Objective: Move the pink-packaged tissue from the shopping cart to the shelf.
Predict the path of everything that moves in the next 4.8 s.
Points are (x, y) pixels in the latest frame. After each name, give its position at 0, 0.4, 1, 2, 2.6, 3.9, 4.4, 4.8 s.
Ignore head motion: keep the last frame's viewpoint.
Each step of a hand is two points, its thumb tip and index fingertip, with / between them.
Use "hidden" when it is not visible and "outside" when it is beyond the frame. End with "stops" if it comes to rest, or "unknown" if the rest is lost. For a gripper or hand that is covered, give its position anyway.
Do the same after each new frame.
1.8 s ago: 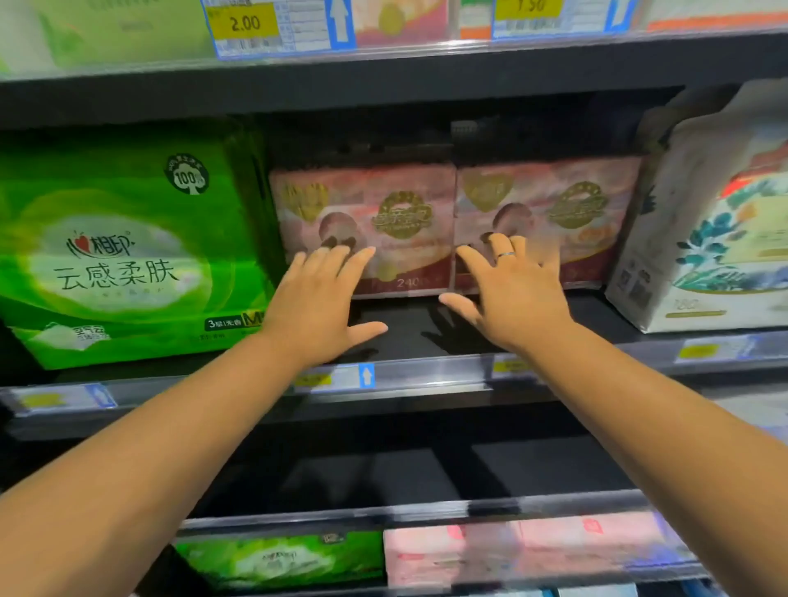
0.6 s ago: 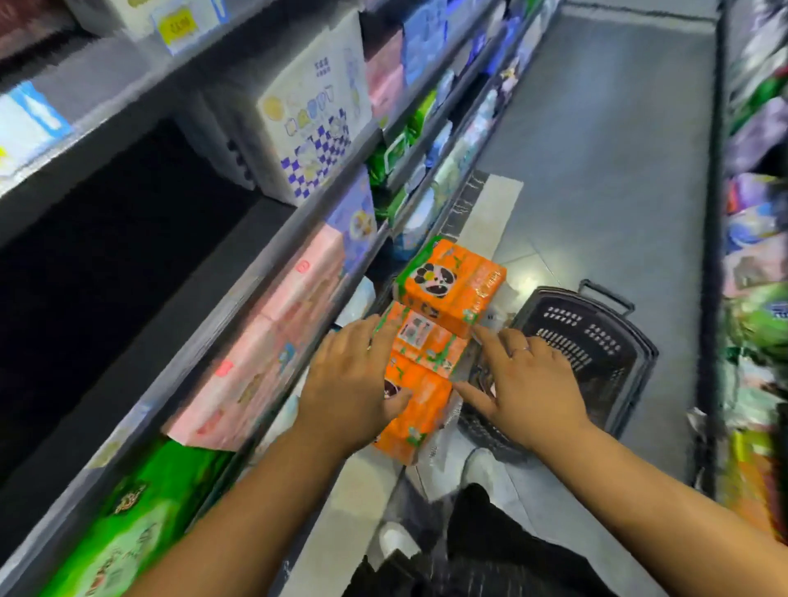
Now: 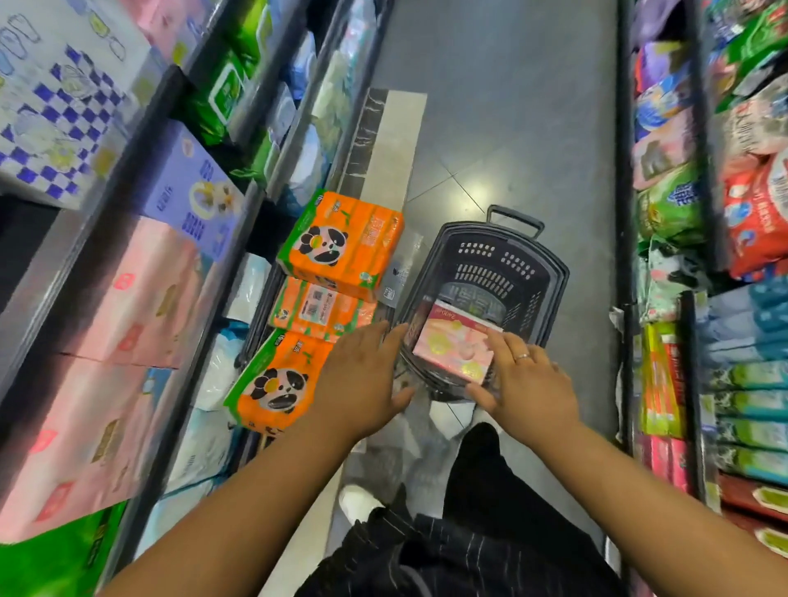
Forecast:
pink tissue pack with baby picture: (457, 342) (457, 342) (453, 332) (463, 316) (480, 291) outside outside hidden
left hand: (420, 377)/(405, 314) (475, 327)/(454, 293) (452, 341)/(434, 355) (466, 328)/(448, 342) (447, 300)/(409, 291) outside outside unknown
right hand: (470, 377)/(495, 323) (510, 314)/(519, 282) (470, 334)/(478, 314) (478, 314)/(495, 295) (508, 300)/(527, 285) outside/(263, 543) outside unknown

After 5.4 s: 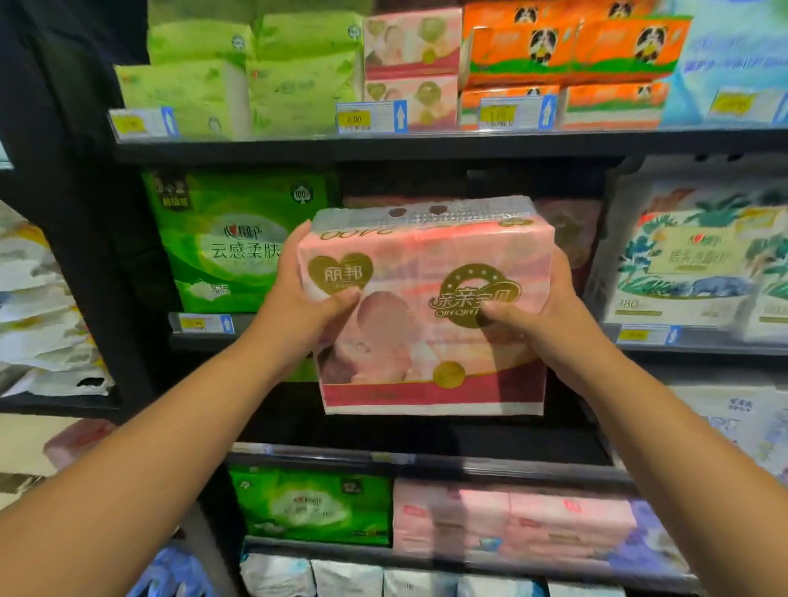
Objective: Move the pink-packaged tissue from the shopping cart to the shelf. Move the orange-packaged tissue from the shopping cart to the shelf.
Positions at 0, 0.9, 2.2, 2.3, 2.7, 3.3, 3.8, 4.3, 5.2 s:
pink tissue pack with baby picture: (428, 314) (478, 254) (537, 254) (537, 255) (534, 250) (520, 259) (520, 259) hidden hidden
left hand: (360, 290)/(314, 215) (434, 254)/(407, 208) (504, 272)/(468, 258) (501, 273)/(466, 257) (495, 275)/(484, 227) (594, 399)/(619, 341) outside outside outside
right hand: (483, 301)/(524, 233) (527, 266)/(571, 229) (561, 286)/(555, 238) (557, 288)/(556, 239) (551, 300)/(567, 257) (652, 425)/(704, 385) outside outside outside

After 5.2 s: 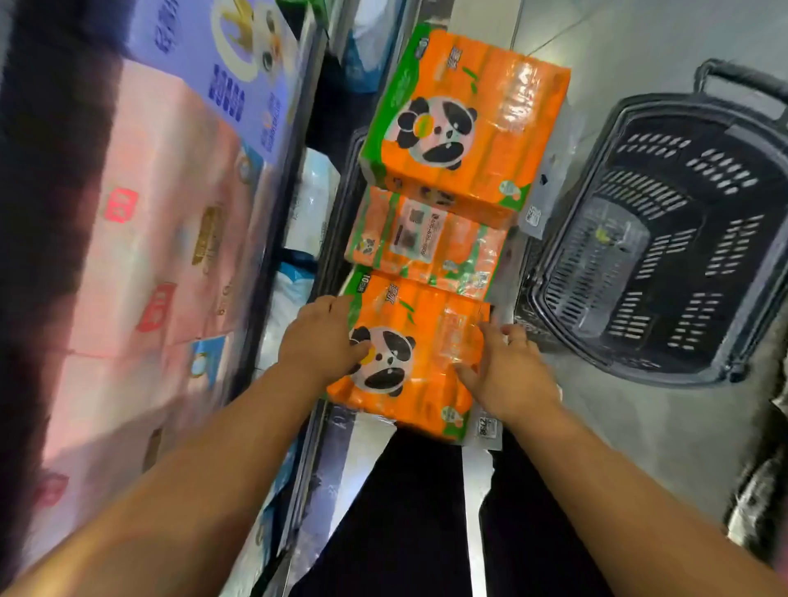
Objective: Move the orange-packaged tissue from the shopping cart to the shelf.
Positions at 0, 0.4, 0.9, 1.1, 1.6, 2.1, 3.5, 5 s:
orange panda tissue pack: (409, 353) (407, 348) (404, 359) (412, 311) (417, 299) (421, 299) (463, 290) hidden
left hand: (369, 339)/(347, 295) (370, 331)/(331, 296) (366, 353)/(327, 320) (376, 323)/(325, 291) (403, 289)/(360, 223) (412, 286)/(406, 219) (398, 306)/(319, 229) unknown
right hand: (454, 358)/(482, 316) (422, 361)/(482, 328) (420, 375)/(485, 316) (435, 331)/(491, 268) (443, 320)/(513, 285) (450, 331)/(516, 346) (515, 305)/(599, 229) unknown

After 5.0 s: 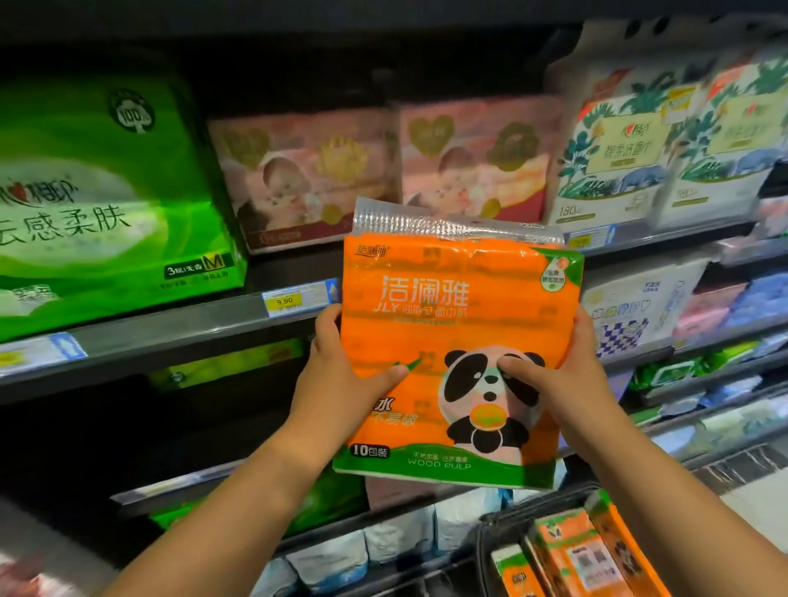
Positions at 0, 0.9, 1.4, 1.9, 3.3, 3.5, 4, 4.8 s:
orange panda tissue pack: (458, 351) (502, 406) (486, 361) (484, 357) (453, 296) (442, 280) (450, 274) (464, 265)
left hand: (405, 364)/(346, 301) (471, 424)/(416, 384) (457, 360)/(423, 343) (458, 358)/(428, 337) (435, 341)/(405, 315) unknown
right hand: (499, 358)/(556, 297) (532, 417)/(553, 363) (509, 350)/(521, 314) (511, 351)/(513, 316) (483, 341)/(492, 333) (481, 323)/(497, 299) unknown

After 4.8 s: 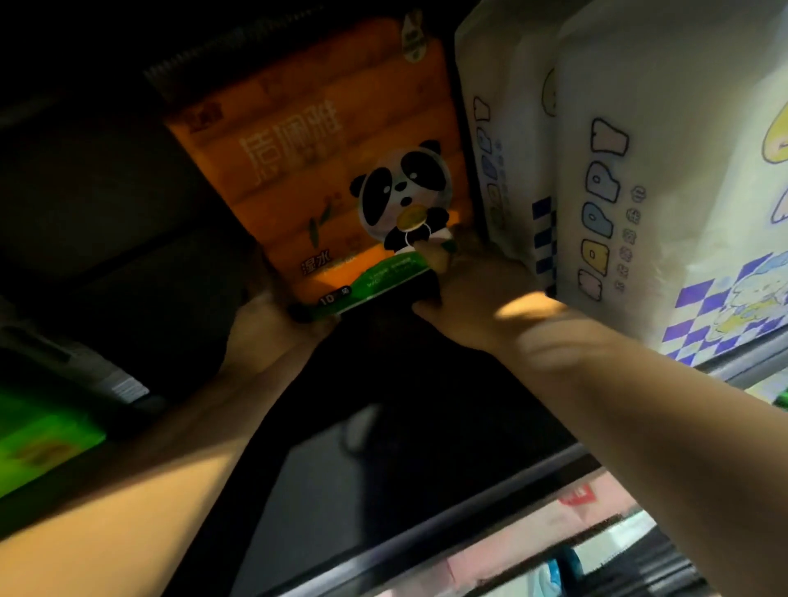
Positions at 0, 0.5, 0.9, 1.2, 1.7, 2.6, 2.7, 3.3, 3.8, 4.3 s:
orange panda tissue pack: (330, 172) (391, 214) (391, 214) hidden hidden hidden hidden hidden hidden hidden
left hand: (342, 322)/(307, 291) outside/(465, 401) unknown
right hand: (413, 302)/(415, 236) outside/(704, 441) unknown

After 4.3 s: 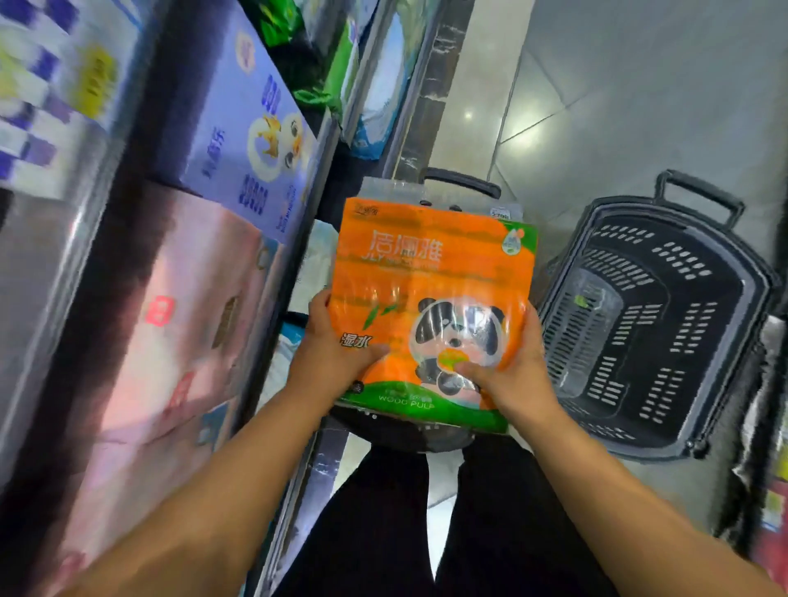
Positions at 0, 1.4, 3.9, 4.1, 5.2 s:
orange panda tissue pack: (431, 314) hidden outside outside hidden

